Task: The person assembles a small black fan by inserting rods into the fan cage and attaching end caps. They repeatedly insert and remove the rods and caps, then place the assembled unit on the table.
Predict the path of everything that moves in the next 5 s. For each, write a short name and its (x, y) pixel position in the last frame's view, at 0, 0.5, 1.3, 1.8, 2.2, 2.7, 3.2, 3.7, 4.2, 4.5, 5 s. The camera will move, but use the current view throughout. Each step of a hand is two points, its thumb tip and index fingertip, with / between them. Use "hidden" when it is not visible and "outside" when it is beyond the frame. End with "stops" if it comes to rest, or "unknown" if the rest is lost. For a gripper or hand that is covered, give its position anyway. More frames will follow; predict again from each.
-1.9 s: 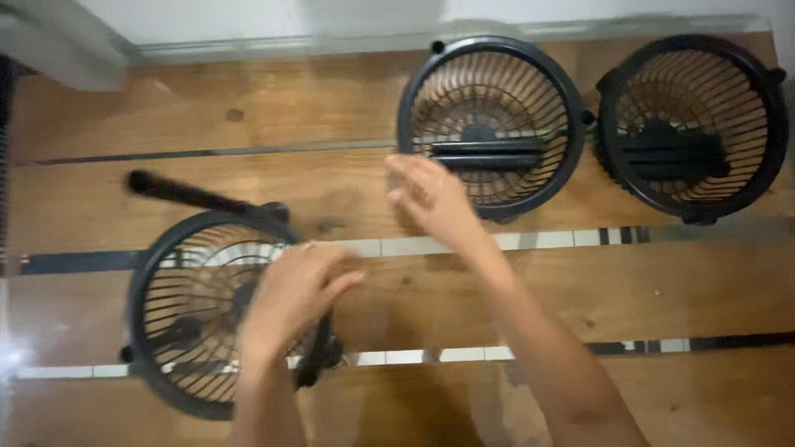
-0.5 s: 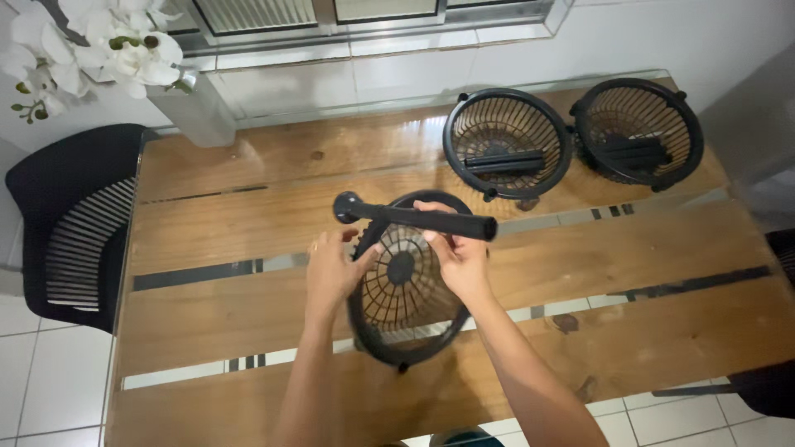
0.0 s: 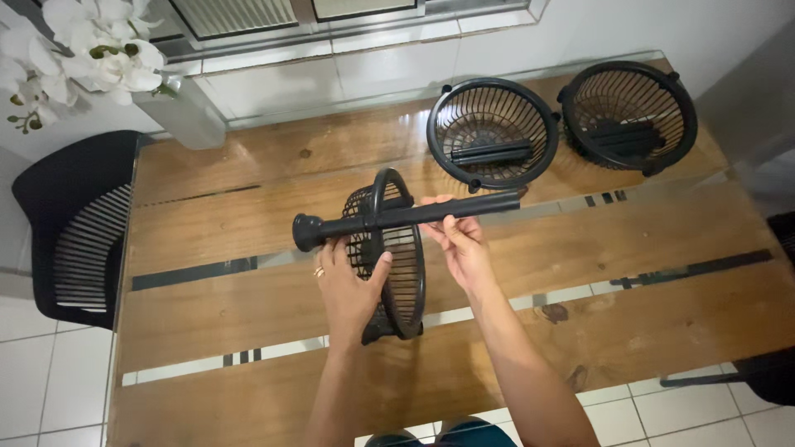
round black plastic cage basket: (385, 257) (397, 260) (413, 256) (403, 259) (399, 263) (396, 258) (400, 251) (408, 260) (407, 250) (400, 261) (382, 274)
long black plastic rod: (450, 209) (475, 212) (492, 201) (481, 205) (482, 219) (481, 219) (486, 226) (480, 229) (496, 223) (489, 241) (466, 262)
black flared end cap: hidden (366, 203) (373, 202) (369, 202) (373, 202) (371, 201) (377, 194) (383, 199) (376, 201) (361, 215) (395, 214)
black flared end cap: (319, 231) (325, 237) (346, 234) (339, 238) (339, 238) (337, 238) (345, 233) (341, 239) (331, 243) (310, 261) (319, 282)
black flared end cap: (375, 330) (388, 335) (399, 335) (391, 338) (381, 335) (382, 333) (383, 323) (390, 328) (400, 321) (400, 334) (431, 325)
left hand: (387, 256)/(345, 236) (391, 240)/(382, 215) (439, 250)/(408, 215) (427, 249)/(399, 223) (419, 243)/(398, 226) (417, 242)/(398, 226) (424, 245)/(407, 226) (423, 250)/(404, 229) (406, 241)/(388, 226) (378, 253)/(363, 241) (316, 291)/(312, 283)
right hand: (448, 217)/(438, 201) (480, 217)/(471, 202) (456, 259)/(449, 213) (605, 239)/(623, 185) (495, 222)/(487, 190) (475, 220)/(485, 208) (481, 212)/(496, 217) (490, 239)/(488, 226) (501, 237)/(503, 219) (488, 248)/(501, 235) (479, 276)/(477, 259)

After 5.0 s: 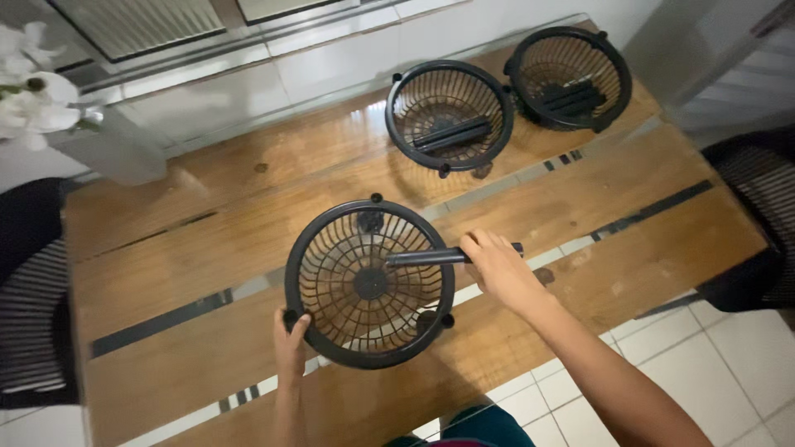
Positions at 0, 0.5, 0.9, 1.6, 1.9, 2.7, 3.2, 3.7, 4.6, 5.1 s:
round black plastic cage basket: (370, 283) (363, 276) (363, 276) (363, 276) (363, 276) (363, 296) (368, 301) (364, 284) (359, 324) (349, 323)
long black plastic rod: (455, 256) (475, 216) (462, 133) (436, 121) (431, 114) (447, 133) stops
black flared end cap: (370, 220) (373, 208) (373, 208) (373, 208) (373, 208) (366, 234) (371, 234) (353, 173) (378, 243) (402, 276)
black flared end cap: (306, 305) (318, 310) (318, 310) (318, 310) (318, 310) (309, 335) (312, 339) (355, 306) (350, 270) (348, 251)
black flared end cap: (429, 323) (437, 314) (437, 314) (437, 314) (437, 314) (430, 330) (433, 334) (476, 303) (425, 355) (395, 385)
left hand: (305, 315)/(298, 308) (308, 292)/(290, 283) (441, 155)/(436, 140) (416, 137)/(416, 129) (421, 137)/(416, 125) (386, 330)/(368, 312) (419, 377)/(410, 348) (422, 363)/(415, 330) (363, 306)/(361, 270) (357, 311)/(365, 297)
right hand: (470, 268)/(465, 251) (481, 231)/(475, 208) (473, 150)/(462, 133) (463, 127)/(438, 117) (451, 127)/(437, 113) (442, 278)/(441, 260) (442, 276)/(435, 271) (408, 288)/(415, 254) (406, 388)/(402, 360) (394, 347)/(370, 300)

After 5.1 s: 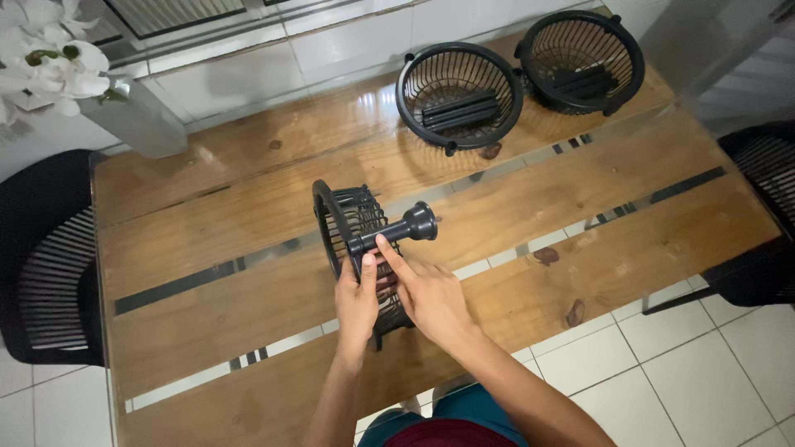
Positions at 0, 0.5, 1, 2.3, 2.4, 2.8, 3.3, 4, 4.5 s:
round black plastic cage basket: (360, 258) (364, 260) (362, 261) (366, 262) (367, 263) (380, 275) (381, 244) (365, 241) (368, 245)
black flared end cap: (410, 226) (402, 222) (397, 221) (384, 248) (385, 249) (391, 251) (402, 262) (388, 238) (379, 204)
black flared end cap: (360, 196) (357, 192) (357, 192) (369, 188) (369, 190) (383, 200) (389, 173) (359, 172) (362, 181)
black flared end cap: (400, 319) (406, 314) (410, 312) (409, 315) (409, 317) (428, 328) (407, 299) (402, 295) (401, 309)
left hand: (367, 255)/(374, 247) (355, 251)/(370, 246) (350, 251)/(367, 248) (343, 242)/(361, 243) (346, 242)/(363, 242) (350, 243)/(373, 246) (360, 246)/(374, 245) (347, 236)/(362, 235) (335, 195)/(360, 205)
right hand: (400, 284)/(381, 235) (433, 279)/(411, 240) (535, 226)/(546, 177) (380, 269)/(393, 240) (380, 269)/(394, 242) (393, 266)/(402, 237) (403, 278)/(415, 261) (388, 252)/(398, 225) (382, 223)/(398, 204)

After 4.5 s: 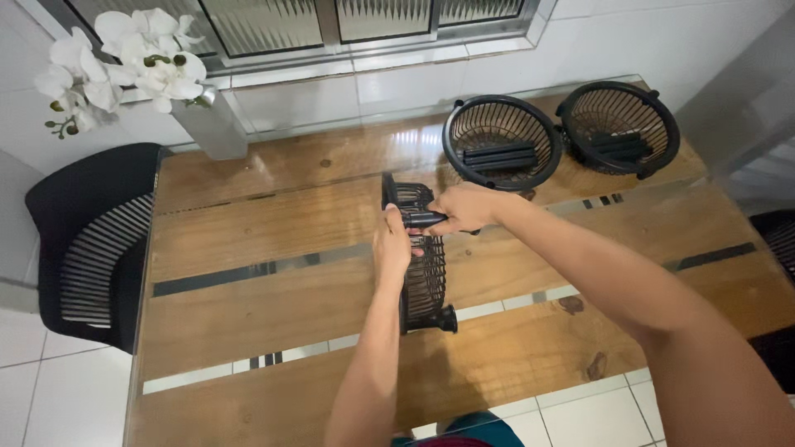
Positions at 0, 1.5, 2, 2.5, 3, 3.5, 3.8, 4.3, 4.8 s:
round black plastic cage basket: (416, 255) (400, 251) (397, 242) (390, 239) (387, 259) (402, 267) (403, 276) (401, 272) (398, 270)
black flared end cap: (431, 219) (463, 206) (474, 211) stops
black flared end cap: (420, 195) (419, 195) (415, 187) (410, 176) (409, 172) (414, 196) (428, 212) (429, 213) (421, 212)
black flared end cap: (440, 320) (440, 314) (424, 300) (423, 286) (424, 272) (421, 222) hidden hidden hidden
left hand: (390, 206)/(409, 220) (376, 232)/(391, 242) (381, 255)/(392, 268) (372, 276)/(384, 281) (383, 342)/(380, 329) (361, 297)/(364, 283) (386, 239)/(396, 239) (387, 246)/(394, 247) (381, 246)/(387, 242)
right hand: (431, 236)/(445, 222) (451, 217)/(459, 208) (464, 216)/(469, 204) (466, 231)/(490, 202) (410, 163)/(412, 166) (420, 195)/(422, 168) (433, 216)/(445, 180) (417, 258)/(398, 215) (514, 243)/(509, 203)

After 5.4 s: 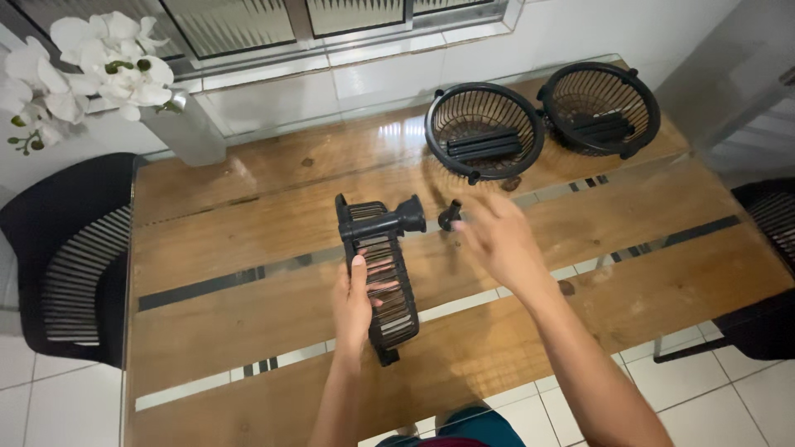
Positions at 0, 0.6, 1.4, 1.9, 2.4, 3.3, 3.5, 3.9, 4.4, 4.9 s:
round black plastic cage basket: (379, 278) (374, 278) (371, 273) (374, 274) (367, 270) (358, 273) (360, 275) (359, 285) (365, 272) (368, 271)
black flared end cap: (399, 219) (379, 236) (379, 241) (388, 243) (441, 221) (471, 210) stops
black flared end cap: hidden hidden (395, 215) (395, 217) (394, 209) (398, 204) (400, 206) (397, 207) (386, 180) (390, 219)
left hand: (356, 258)/(366, 250) (349, 248)/(369, 255) (345, 254)/(360, 259) (332, 253)/(354, 257) (329, 258)/(349, 262) (314, 293)/(334, 307) (314, 298)/(334, 309) (321, 327)/(341, 336) (359, 369)/(353, 356) (331, 260)/(357, 254)
right hand: (457, 230)/(459, 195) (376, 250)/(388, 225) (380, 257)/(399, 238) (391, 256)/(412, 240) (432, 234)/(438, 210) (467, 215)/(474, 204) (467, 217)/(474, 205) (436, 214)/(439, 206) (394, 181)/(399, 159) (399, 232)/(405, 194)

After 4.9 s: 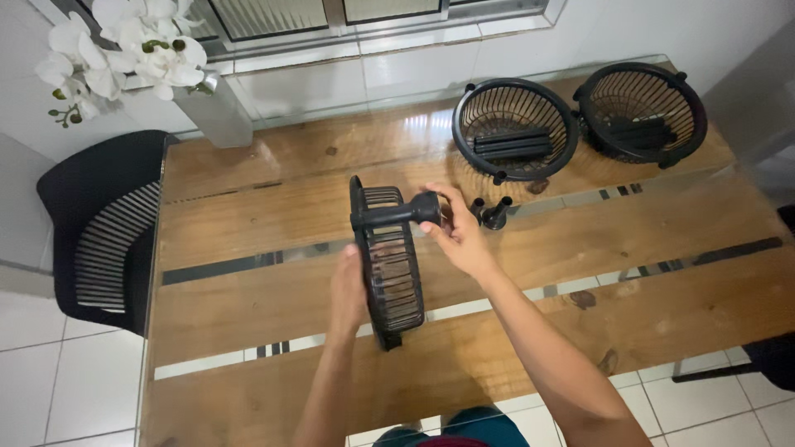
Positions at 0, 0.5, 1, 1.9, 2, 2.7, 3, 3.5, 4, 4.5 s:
black flared end cap: (414, 211) (422, 218) (420, 216) (416, 225) (410, 228) (401, 238) (404, 236) (411, 240) (442, 233) (500, 233)
left hand: (352, 248)/(378, 244) (368, 243)/(384, 240) (368, 243)/(385, 240) (367, 245)/(388, 244) (369, 246)/(388, 246) (361, 227)/(380, 239) (366, 227)/(386, 246) (368, 226)/(385, 241) (352, 226)/(373, 242) (358, 230)/(381, 250)
right hand: (422, 225)/(430, 188) (431, 262)/(429, 218) (436, 276)/(422, 235) (415, 241)/(419, 203) (400, 246)/(410, 217) (400, 254)/(416, 232) (403, 253)/(419, 229) (407, 256)/(425, 244) (436, 249)/(450, 224) (488, 240)/(497, 221)

